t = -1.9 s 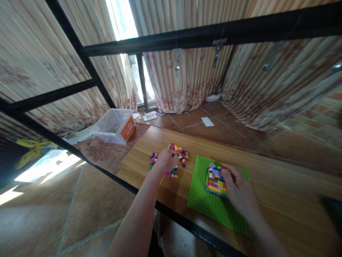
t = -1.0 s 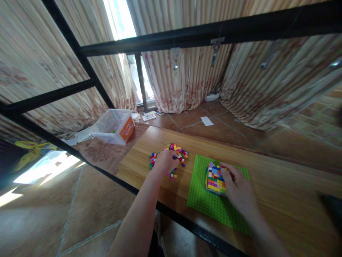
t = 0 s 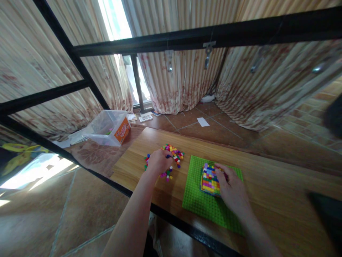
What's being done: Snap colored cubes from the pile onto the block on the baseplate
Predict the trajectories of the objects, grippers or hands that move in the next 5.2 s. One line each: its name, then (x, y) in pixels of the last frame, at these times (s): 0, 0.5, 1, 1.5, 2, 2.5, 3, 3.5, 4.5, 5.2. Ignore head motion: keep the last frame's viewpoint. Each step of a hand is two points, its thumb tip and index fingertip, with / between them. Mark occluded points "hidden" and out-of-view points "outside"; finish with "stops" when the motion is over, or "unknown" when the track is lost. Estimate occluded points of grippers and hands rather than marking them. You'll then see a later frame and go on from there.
blue cube: (168, 156) (167, 157) (188, 158) (207, 173) (221, 169) (212, 168) (211, 169) hidden hidden hidden
left hand: (170, 159)/(172, 157) (170, 158)/(171, 156) (192, 158)/(195, 151) (210, 174)/(214, 157) (198, 163)/(202, 158) (200, 169)/(207, 161) (209, 167)/(212, 164) (208, 167)/(212, 165) (209, 168)/(212, 166) (176, 160)/(180, 162)
right hand: (218, 170)/(214, 167) (217, 170)/(213, 167) (225, 170)/(222, 163) (208, 179)/(205, 165) (219, 171)/(219, 167) (211, 172)/(209, 165) (209, 172)/(206, 165) (210, 172)/(207, 163) (210, 171)/(209, 165) (218, 169)/(213, 168)

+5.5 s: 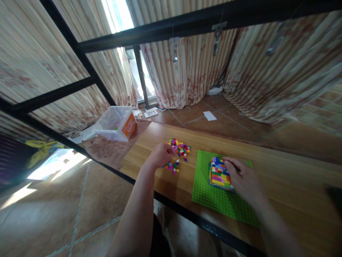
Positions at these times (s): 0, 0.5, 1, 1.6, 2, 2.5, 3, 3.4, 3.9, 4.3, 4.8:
blue cube: hidden hidden hidden (185, 154) (211, 155) (218, 160) (218, 160) (219, 160) hidden hidden hidden
left hand: (169, 156)/(175, 157) (166, 158)/(170, 156) (168, 158)/(172, 157) (184, 158)/(185, 157) (215, 157)/(213, 159) (218, 155)/(217, 164) (213, 158)/(219, 156) (216, 155)/(219, 161) (217, 156)/(221, 161) (207, 149)/(211, 156) (165, 159)/(170, 161)

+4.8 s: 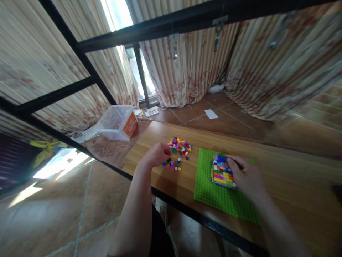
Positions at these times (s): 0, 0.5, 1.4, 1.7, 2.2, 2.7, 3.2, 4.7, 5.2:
blue cube: hidden hidden hidden (202, 153) (221, 157) (224, 159) (222, 159) hidden hidden
left hand: (167, 157)/(171, 159) (163, 168)/(163, 164) (184, 154)/(187, 157) (206, 152)/(205, 154) (224, 155)/(221, 159) (213, 153)/(217, 151) (221, 157)/(222, 154) (221, 156)/(227, 158) (220, 155)/(226, 156)

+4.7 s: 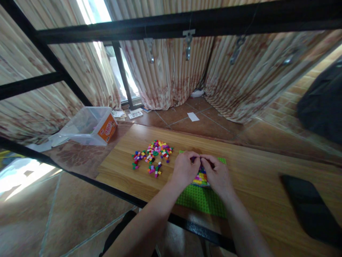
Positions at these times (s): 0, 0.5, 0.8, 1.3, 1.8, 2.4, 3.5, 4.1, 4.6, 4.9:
blue cube: hidden hidden hidden hidden hidden hidden (202, 161) (209, 159) (202, 161) (200, 161)
left hand: (198, 158)/(203, 160) (197, 157)/(202, 158) (185, 150)/(191, 150) (147, 143)/(151, 139) (133, 156)/(137, 152) (140, 156)/(142, 155) (204, 161)/(202, 157) (185, 156)/(188, 155) (190, 161)/(196, 160) (191, 162)/(197, 160)
right hand: (203, 159)/(198, 157) (206, 157)/(199, 158) (219, 154)/(211, 155) (211, 159)/(206, 159) (207, 162)/(205, 162) (206, 162)/(204, 163) (199, 165)/(198, 158) (207, 161)/(207, 157) (201, 163)/(200, 159) (200, 164)/(199, 158)

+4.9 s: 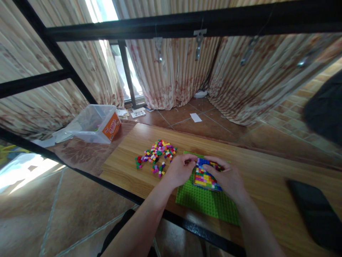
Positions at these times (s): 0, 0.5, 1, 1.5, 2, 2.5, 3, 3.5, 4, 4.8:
green cube: hidden hidden hidden hidden hidden hidden hidden (189, 161) (203, 161) (220, 161)
left hand: (195, 163)/(201, 161) (194, 164)/(200, 159) (196, 166)/(201, 159) (196, 166)/(199, 157) (201, 167)/(202, 162) (174, 161)/(182, 163) (148, 164)/(153, 162) (186, 163)/(187, 166) (201, 164)/(204, 165) (192, 158)/(195, 161)
right hand: (204, 165)/(203, 159) (209, 158)/(204, 159) (206, 159)/(203, 161) (215, 157)/(207, 158) (218, 157)/(208, 159) (224, 158)/(213, 159) (222, 159)/(213, 160) (212, 162)/(209, 158) (207, 164)/(201, 162) (222, 161)/(215, 158)

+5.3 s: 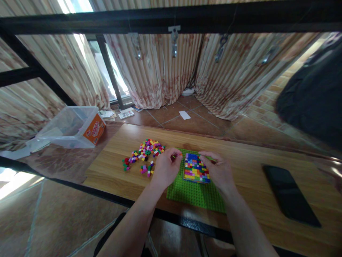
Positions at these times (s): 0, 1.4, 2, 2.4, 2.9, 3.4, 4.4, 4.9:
pink cube: hidden hidden (188, 160) (191, 161) (180, 155) (181, 156) (183, 156) (187, 158)
left hand: (179, 156)/(182, 158) (182, 159)/(188, 159) (187, 160)/(191, 153) (190, 161)/(195, 157) (180, 155)/(185, 154) (181, 156)/(186, 156) (183, 157)/(187, 155) (187, 159)/(188, 158)
right hand: (200, 155)/(198, 154) (200, 157)/(198, 154) (191, 161)/(186, 158) (194, 161)/(188, 160) (208, 154)/(203, 152) (199, 159)/(198, 158) (197, 159)/(199, 149) (205, 154)/(202, 150)

